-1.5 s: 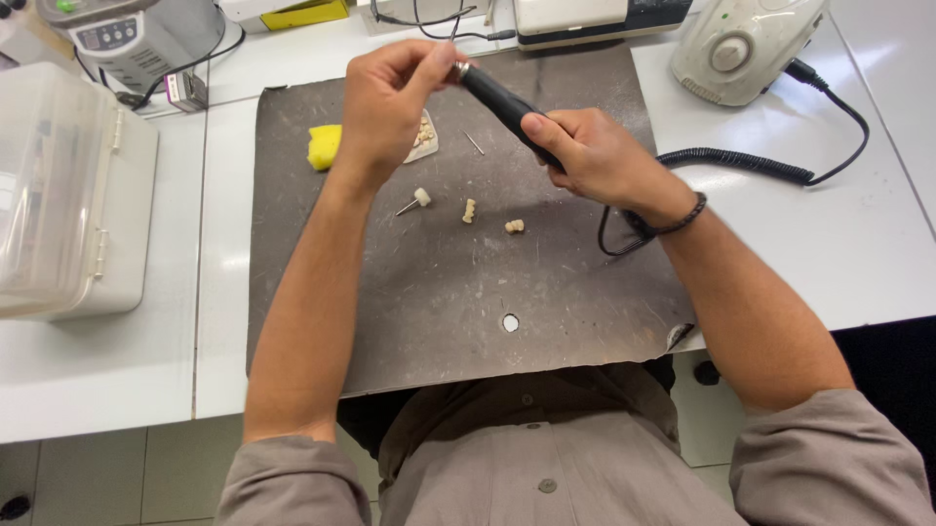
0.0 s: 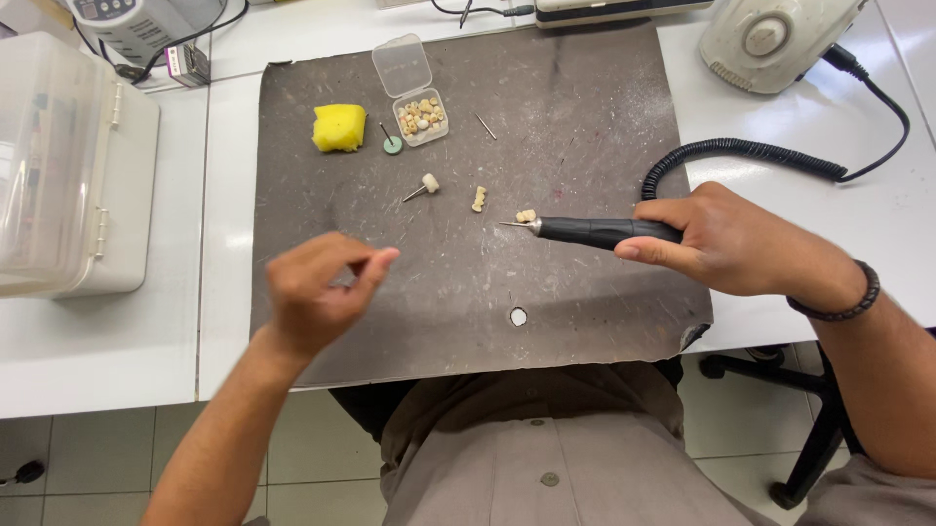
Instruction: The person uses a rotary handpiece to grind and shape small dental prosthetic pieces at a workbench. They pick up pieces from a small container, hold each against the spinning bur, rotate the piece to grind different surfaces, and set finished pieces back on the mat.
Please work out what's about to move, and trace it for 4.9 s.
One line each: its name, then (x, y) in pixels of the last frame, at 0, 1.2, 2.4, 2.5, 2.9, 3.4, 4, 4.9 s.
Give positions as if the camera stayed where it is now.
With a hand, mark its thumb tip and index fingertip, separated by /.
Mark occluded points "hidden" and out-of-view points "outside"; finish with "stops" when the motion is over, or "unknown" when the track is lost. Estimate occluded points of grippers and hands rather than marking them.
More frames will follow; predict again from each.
black rotary handpiece: (614, 232) (571, 271) (577, 288) (581, 263) (495, 214) (531, 257) (512, 268) (490, 313)
thin metal bur: (515, 224) (477, 274) (481, 300) (485, 249) (436, 126) (458, 193) (449, 217) (425, 259)
left hand: (389, 248)/(385, 238) (455, 284)/(461, 280) (463, 309)/(469, 307) (423, 251)/(445, 242) (501, 220)/(535, 213) (436, 219)/(457, 185) (527, 283)/(532, 257) (526, 324)/(546, 344)
right hand: (614, 252)/(662, 262) (572, 304)/(607, 283) (593, 313)/(621, 295) (587, 280)/(621, 290) (519, 234)/(508, 268) (558, 259)/(542, 295) (540, 283)/(512, 260) (522, 324)/(517, 372)

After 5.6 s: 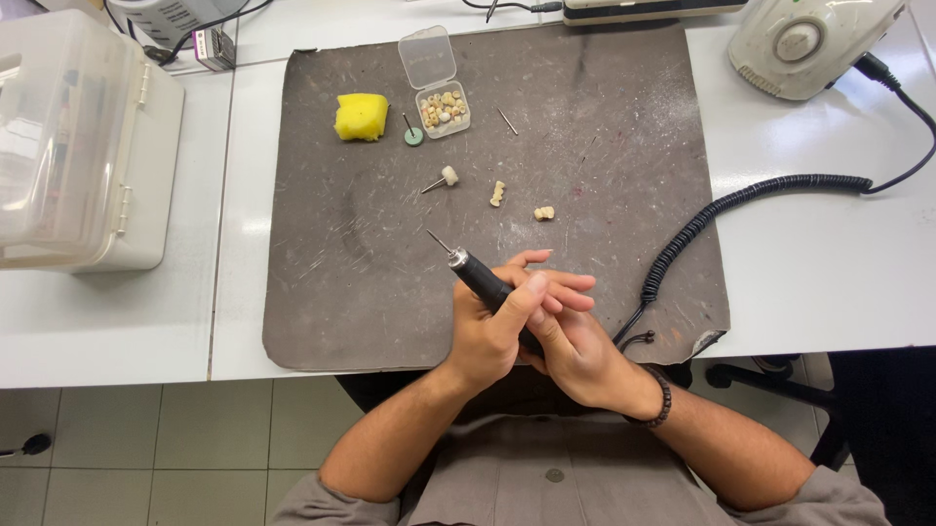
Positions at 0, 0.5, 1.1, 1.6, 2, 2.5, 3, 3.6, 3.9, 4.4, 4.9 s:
black rotary handpiece: (496, 297) (491, 294) (493, 309) (491, 307) (491, 304) (490, 294) (506, 295) (510, 298) (494, 282) (494, 296) (473, 275)
thin metal bur: (439, 241) (433, 245) (433, 251) (434, 246) (435, 245) (435, 240) (452, 229) (450, 225) (440, 205) (471, 219) (376, 237)
left hand: (536, 280)/(548, 312) (536, 271)/(539, 308) (533, 312)/(549, 335) (528, 311)/(536, 338) (531, 297)/(543, 330) (527, 275)/(537, 314) (435, 222)/(461, 208) (391, 200)/(429, 184) (522, 282)/(539, 287) (520, 283)/(514, 298) (530, 255)/(520, 279)
right hand: (532, 308)/(508, 312) (522, 311)/(514, 320) (522, 334)/(513, 354) (524, 324)/(519, 365) (515, 327)/(502, 334) (523, 309)/(502, 314) (529, 301)/(527, 341) (535, 303)/(531, 348) (530, 292)/(514, 332) (557, 263)/(537, 227) (503, 301)/(522, 276)

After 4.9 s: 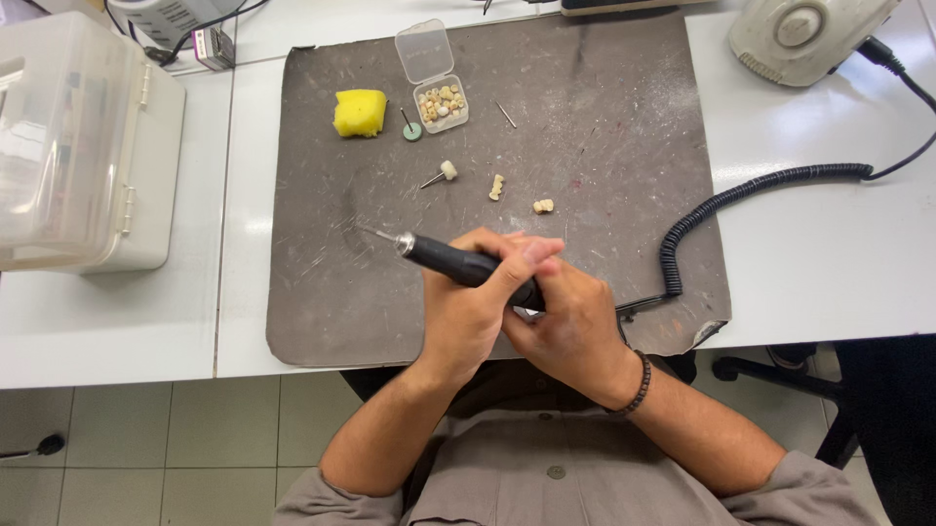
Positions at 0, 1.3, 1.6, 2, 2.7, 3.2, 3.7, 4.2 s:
black rotary handpiece: (474, 269) (501, 275) (523, 273) (535, 301) (484, 267) (485, 273) stops
thin metal bur: (377, 232) (468, 189) (505, 182) (529, 157) (583, 105) stops
thin metal bur: (506, 114) (506, 114) (506, 114) (506, 114) (476, 154) (456, 181) (460, 186) (459, 191)
left hand: (530, 248)/(521, 272) (539, 253)/(511, 291) (560, 257)/(535, 291) (582, 284)/(547, 325) (523, 242)/(497, 284) (524, 246)/(496, 291) (531, 248)/(504, 297) (531, 246)/(506, 297)
right hand: (505, 295)/(524, 269) (552, 212)/(531, 186) (511, 187)/(502, 188) unknown

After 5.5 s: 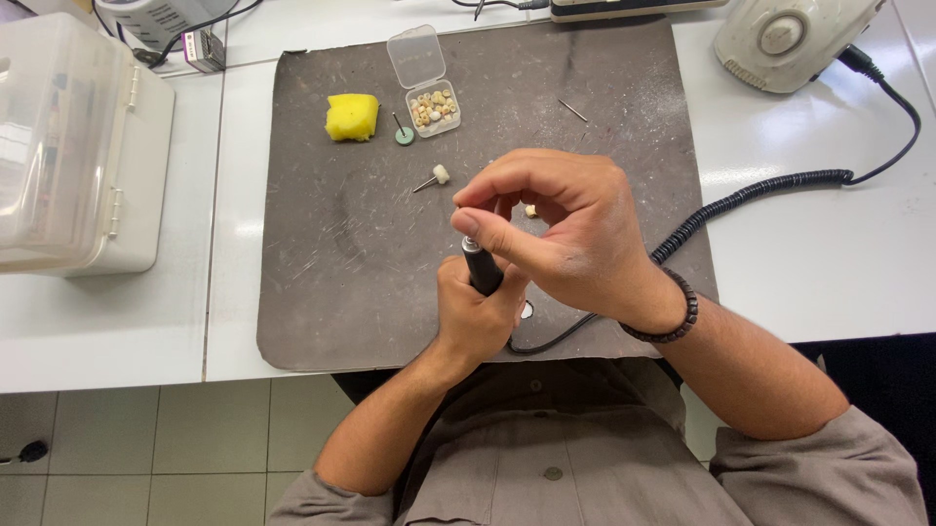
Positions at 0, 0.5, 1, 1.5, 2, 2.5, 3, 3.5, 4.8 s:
black rotary handpiece: (487, 281) (493, 287) (493, 282) (488, 277) (460, 242) (548, 296) (762, 169) (751, 99) (730, 227)
thin metal bur: (462, 219) (461, 221) (461, 223) (460, 224) (374, 205) (544, 422) (634, 203) (600, 83) (557, 189)
short ivory dental bridge: (531, 210) (531, 210) (531, 210) (531, 210) (531, 210) (531, 210) (531, 210) (540, 208) (524, 186)
left hand: (528, 257)/(517, 298) (531, 262)/(523, 295) (528, 258)/(523, 289) (519, 250)/(515, 285) (490, 202)/(495, 234) (551, 320)/(568, 298) (540, 246)/(547, 187) (541, 236)/(540, 203) (519, 196)/(530, 166)
right hand: (467, 219)/(468, 208) (467, 229)/(479, 223) (469, 232)/(478, 228) (508, 250)/(489, 206) (508, 279)/(502, 229) (578, 259)/(575, 237) (809, 157)/(728, 180) (648, 96)/(658, 71) (578, 204)/(589, 180)

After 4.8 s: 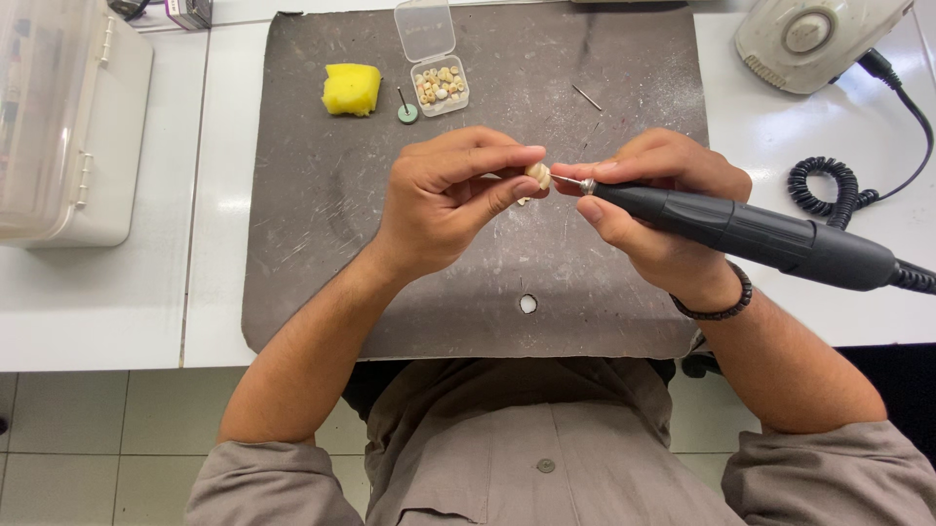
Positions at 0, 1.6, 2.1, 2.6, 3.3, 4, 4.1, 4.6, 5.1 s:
black rotary handpiece: (743, 229) hidden hidden hidden (735, 193) (722, 202) (722, 203) (728, 214) (726, 218)
thin metal bur: (566, 180) hidden hidden hidden (568, 150) (560, 163) (558, 165) stops
short ivory dental bridge: (538, 175) (519, 142) (517, 146) (516, 145) (527, 151) (534, 161) stops
left hand: (527, 185)/(541, 154) (511, 152)/(519, 125) (509, 155)/(517, 128) (509, 156)/(516, 128) (517, 163)/(527, 133) (524, 172)/(536, 143) stops

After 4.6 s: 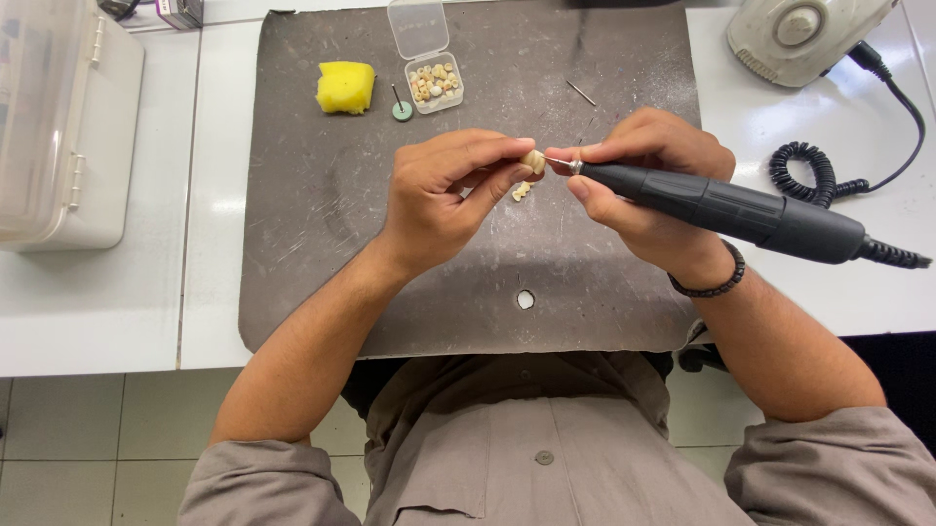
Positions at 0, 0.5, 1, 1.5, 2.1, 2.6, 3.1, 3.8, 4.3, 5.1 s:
black rotary handpiece: (722, 207) (720, 212) (722, 218) (724, 232) (718, 243) (718, 240) (720, 237) (716, 240) (718, 239) (711, 245)
right hand: (575, 176)/(588, 156) (570, 183)/(583, 164) (574, 181)/(588, 159) (582, 192)/(599, 166) (571, 198)/(589, 172) stops

